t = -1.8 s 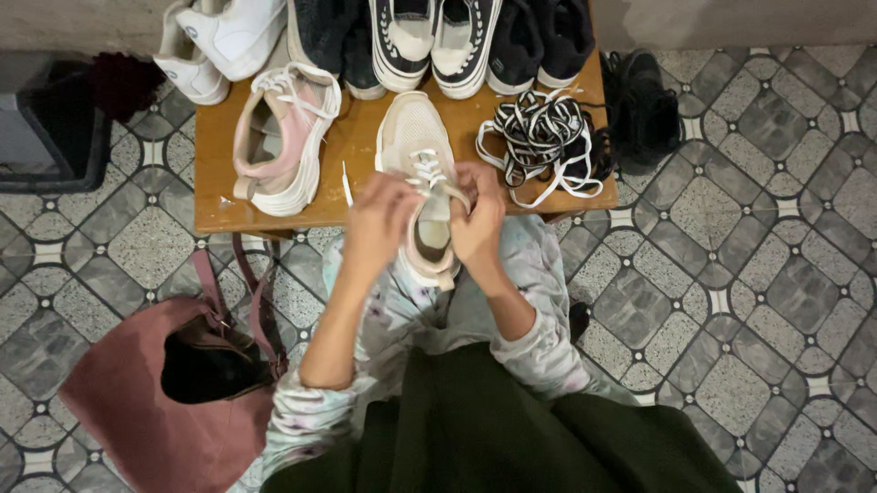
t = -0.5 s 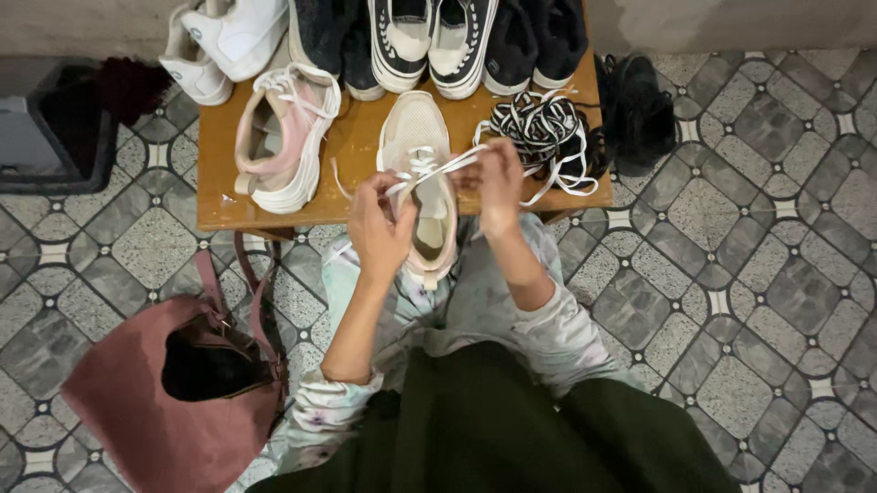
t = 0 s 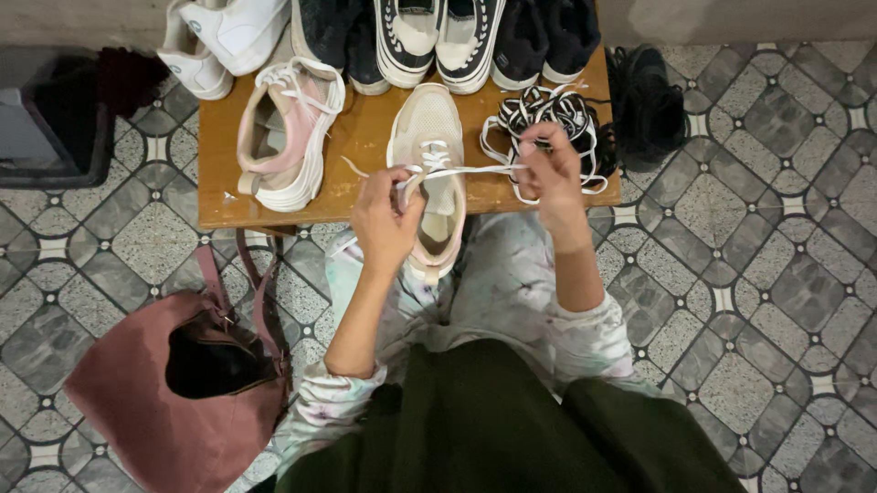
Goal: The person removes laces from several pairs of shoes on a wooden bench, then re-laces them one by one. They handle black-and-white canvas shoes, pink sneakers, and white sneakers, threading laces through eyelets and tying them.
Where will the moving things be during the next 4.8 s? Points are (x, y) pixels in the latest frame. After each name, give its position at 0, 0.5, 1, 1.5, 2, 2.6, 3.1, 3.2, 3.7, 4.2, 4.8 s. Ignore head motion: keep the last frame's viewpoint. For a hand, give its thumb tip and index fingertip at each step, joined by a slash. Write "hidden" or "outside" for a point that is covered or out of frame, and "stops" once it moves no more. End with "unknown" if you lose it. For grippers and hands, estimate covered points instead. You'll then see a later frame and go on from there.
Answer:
pink and beige sneaker: (428, 178) (425, 171) (427, 179) (432, 175) (433, 175) (436, 182) (435, 182) (437, 181) (442, 167) (438, 176) (432, 172)
white shoelace: (459, 170) (424, 157) (554, 151) (453, 162) (436, 154) (423, 182) (407, 190) (423, 191) (450, 152) (408, 169) (427, 155)
left hand: (416, 192)/(404, 176) (415, 190)/(404, 174) (413, 193)/(400, 168) (420, 191)/(422, 163) (421, 198)/(441, 165) (392, 227)/(380, 228) (325, 216)/(337, 205) (333, 214)/(341, 184) (458, 170)/(452, 159) (325, 190)/(287, 154) (420, 173)/(411, 165)
right hand: (523, 147)/(527, 142) (432, 188)/(435, 164) (649, 109)/(635, 108) (496, 168)/(501, 148) (466, 164)/(482, 166) (468, 169)/(478, 165) (468, 168)/(477, 168) (471, 166)/(480, 166) (472, 159)/(477, 168) (474, 159)/(479, 160) (444, 187)/(433, 170)

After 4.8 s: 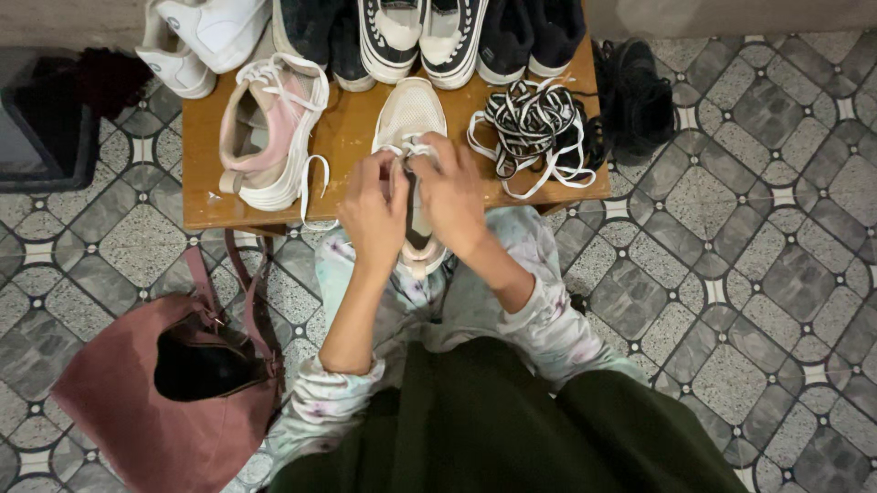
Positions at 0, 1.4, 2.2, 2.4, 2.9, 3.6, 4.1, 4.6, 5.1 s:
white shoelace: (408, 147) (475, 154) (422, 139) (420, 139) (389, 153) (339, 178) (404, 149) (451, 148) (452, 145)
left hand: (399, 166)/(391, 158) (395, 163)/(390, 161) (417, 169)/(420, 139) (417, 175)/(426, 144) (353, 190)/(342, 177) (301, 215)/(275, 198) (405, 185)/(390, 158) (393, 172)/(384, 162) (395, 168)/(383, 170)
right hand: (426, 179)/(414, 163) (554, 107)/(545, 101) (445, 156)/(454, 146) (452, 152)/(455, 152) (446, 154)/(452, 155) (445, 164)/(441, 139) (422, 174)/(423, 148) (541, 131)/(518, 118) (504, 132)/(529, 99)

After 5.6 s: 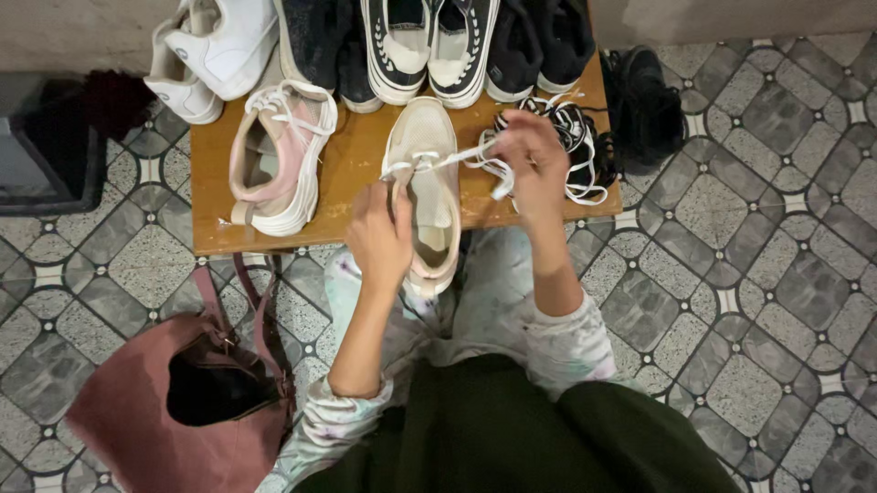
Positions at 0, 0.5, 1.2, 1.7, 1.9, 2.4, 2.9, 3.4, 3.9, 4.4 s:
white shoelace: (459, 156) (451, 155) (428, 154) (410, 182) (382, 202) (338, 228) (390, 355) (424, 152) (442, 176) (512, 159)
left hand: (401, 191)/(391, 192) (402, 189)/(404, 165) (416, 180)/(431, 160) (401, 221)/(386, 219) (338, 248)/(321, 259) (310, 263)/(285, 226) (346, 391)/(358, 351) (423, 201)/(407, 154) (399, 166)/(395, 159) (404, 168)/(400, 158)
right hand: (509, 141)/(503, 140) (520, 148)/(543, 115) (463, 172)/(466, 166) (458, 170)/(467, 165) (458, 168)/(466, 165) (459, 170)/(463, 156) (435, 175)/(432, 158) (432, 174)/(423, 157) (466, 205)/(468, 204) (612, 161)/(615, 169)

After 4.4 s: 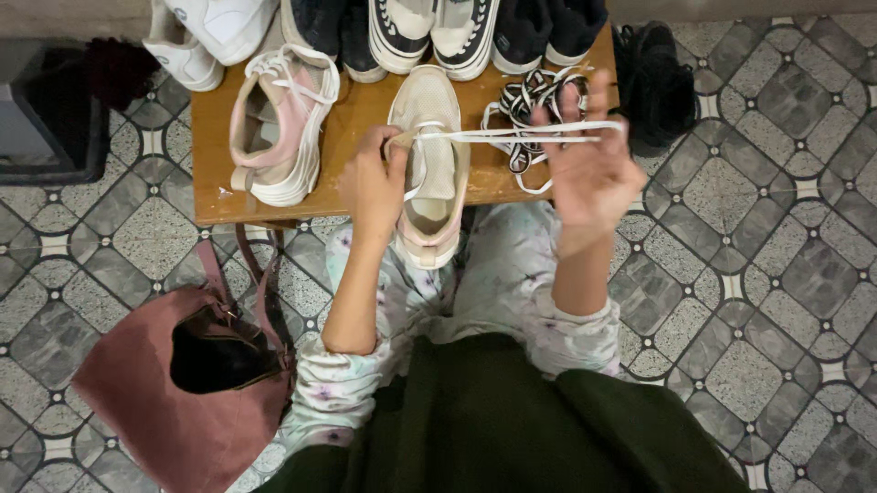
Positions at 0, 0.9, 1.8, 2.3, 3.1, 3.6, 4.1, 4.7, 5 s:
white shoelace: (507, 134) (423, 127) (432, 108) (457, 87) (475, 74) (461, 94) (447, 114) (607, 59) (551, 78)
left hand: (398, 144)/(393, 134) (409, 163)/(395, 142) (402, 165)/(395, 141) (404, 168)/(394, 143) (402, 167)/(392, 146) (402, 168)/(393, 148) (412, 173)/(403, 130) (412, 177)/(404, 133) (417, 171)/(404, 133)
right hand: (611, 136)/(613, 144) (423, 126)/(420, 100) (452, 58)/(458, 49) outside outside unknown

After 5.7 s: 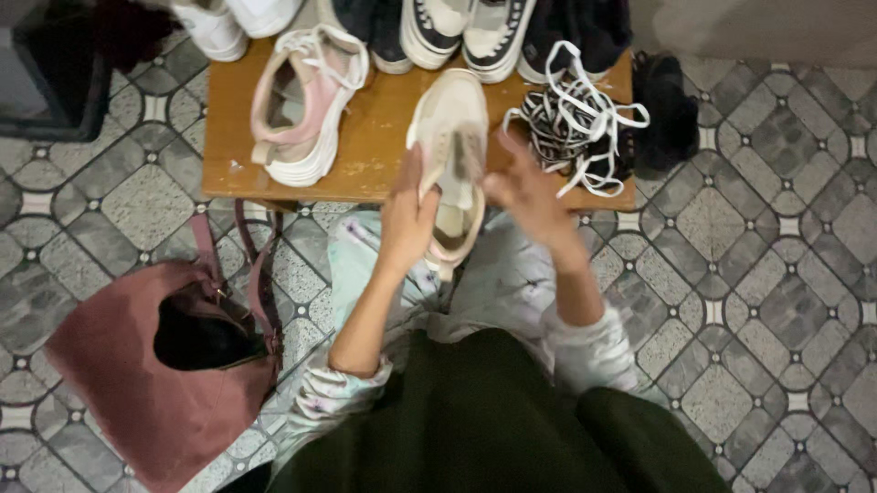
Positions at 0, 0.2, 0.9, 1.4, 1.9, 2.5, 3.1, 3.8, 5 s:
pink and beige sneaker: (449, 164) (407, 186) (66, 172) (165, 136) (151, 131) (161, 128) (162, 127) (213, 11) outside
pink sneaker with white laces: hidden hidden (265, 94) (276, 89) (269, 108) (269, 108) (269, 108) (269, 108) (299, 25)
white sneaker: (210, 30) (210, 30) (210, 30) (210, 30) outside outside outside (471, 43) (401, 145)
white sneaker: (265, 15) (265, 15) (265, 15) (265, 15) outside outside outside (469, 153) (463, 181)
left hand: (430, 193)/(412, 146) (385, 219)/(378, 176) (93, 205)/(92, 171) (187, 144)/(188, 117) (190, 146)/(190, 120) (203, 152)/(191, 124) (197, 147)/(190, 124) outside (327, 127)/(266, 14)
right hand: (495, 179)/(507, 150) (463, 191)/(464, 151) (277, 156)/(282, 127) (303, 159)/(300, 129) (177, 33)/outside (209, 53)/(205, 13) outside (527, 95)/(523, 63) (420, 229)/(439, 205)

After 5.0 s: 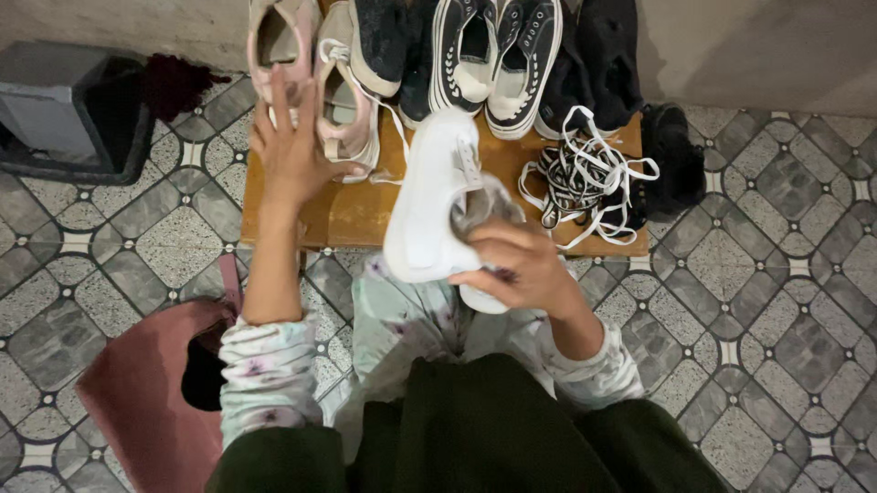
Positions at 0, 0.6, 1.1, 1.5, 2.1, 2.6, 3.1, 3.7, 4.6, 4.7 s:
pink and beige sneaker: (281, 41) (281, 41) (281, 41) (281, 41) (281, 41) (281, 41) (281, 41) (281, 41) (250, 49) (248, 46)
pink sneaker with white laces: (345, 96) (357, 133) (357, 133) (357, 133) (357, 133) (357, 133) (357, 133) (357, 133) (305, 101) (305, 91)
white sneaker: (432, 199) (420, 225) (435, 216) (437, 216) (426, 204) (426, 212) (431, 213) (431, 211) (419, 202) (419, 202)
white sneaker: (491, 233) (491, 213) (498, 209) (500, 210) (487, 197) (483, 205) (490, 208) (488, 207) (476, 184) (476, 184)
left hand: (358, 177)/(310, 80) (379, 182)/(385, 160) (369, 111)/(370, 100) (297, 16)/(283, 7) (437, 253)/(421, 206) (403, 226)/(397, 203) (417, 240)/(408, 200) (398, 206)/(394, 185) (285, 106)/(255, 55) (279, 103)/(255, 68)
right hand: (453, 282)/(471, 259) (455, 290)/(456, 272) (452, 295)/(454, 277) (447, 295)/(451, 277) (435, 283)/(443, 259) (458, 265)/(473, 256) (468, 273)/(471, 270) (469, 230)/(477, 194) (328, 175)/(329, 110) (327, 165)/(330, 116)

